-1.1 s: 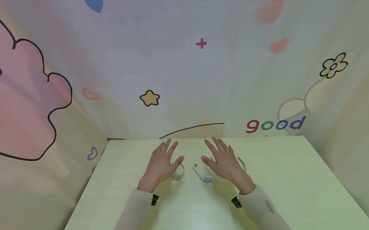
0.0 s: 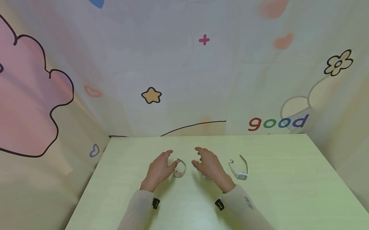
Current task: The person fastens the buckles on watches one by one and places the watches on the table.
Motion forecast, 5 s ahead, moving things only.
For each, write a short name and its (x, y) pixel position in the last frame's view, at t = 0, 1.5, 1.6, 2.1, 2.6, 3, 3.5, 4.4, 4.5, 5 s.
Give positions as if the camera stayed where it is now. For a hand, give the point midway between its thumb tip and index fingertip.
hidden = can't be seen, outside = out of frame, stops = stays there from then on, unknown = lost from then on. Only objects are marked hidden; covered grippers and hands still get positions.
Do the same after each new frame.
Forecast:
white watch with round rose-gold case: (179, 170) (179, 170) (179, 170) (178, 170) (179, 163) (180, 158) (188, 155) (199, 154) stops
left hand: (178, 153) (177, 164) (178, 164) (176, 164) (178, 156) (182, 151) (189, 146) (197, 144) stops
right hand: (195, 152) (187, 162) (188, 162) (189, 162) (187, 156) (187, 148) (194, 143) (203, 145) (203, 146) (208, 148)

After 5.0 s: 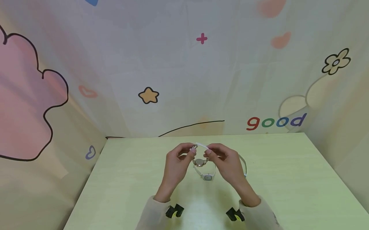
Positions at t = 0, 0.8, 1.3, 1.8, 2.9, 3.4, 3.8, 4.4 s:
left hand: (197, 145) (198, 147) (198, 148) (198, 148) (202, 151) (202, 152) (203, 153) (205, 155)
right hand: (207, 148) (207, 152) (205, 153) (205, 155) (205, 156) stops

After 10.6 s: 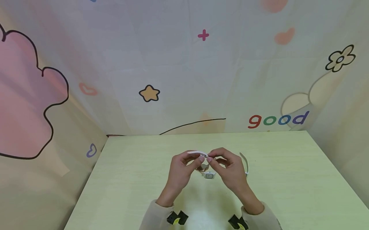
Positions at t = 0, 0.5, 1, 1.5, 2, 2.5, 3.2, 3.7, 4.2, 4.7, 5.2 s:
right hand: (209, 155) (209, 155) (208, 155) (209, 156) (212, 157) (214, 158) (215, 161) (214, 163) (215, 164) (209, 161) (210, 161)

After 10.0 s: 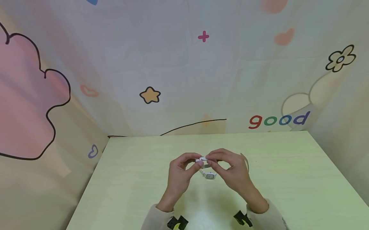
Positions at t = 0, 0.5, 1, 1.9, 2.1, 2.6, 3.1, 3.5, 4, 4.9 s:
white watch with round rose-gold case: (204, 162) (203, 163) (202, 163) (203, 162) (204, 162) (202, 166) (197, 165) (190, 162) (182, 161) (175, 166)
left hand: (203, 157) (203, 158) (203, 158) (200, 156) (201, 157) (198, 158) (193, 157) (188, 156) (181, 156) (173, 160)
right hand: (208, 158) (208, 160) (207, 160) (208, 157) (209, 157) (208, 159) (203, 158) (196, 155) (189, 154) (182, 159)

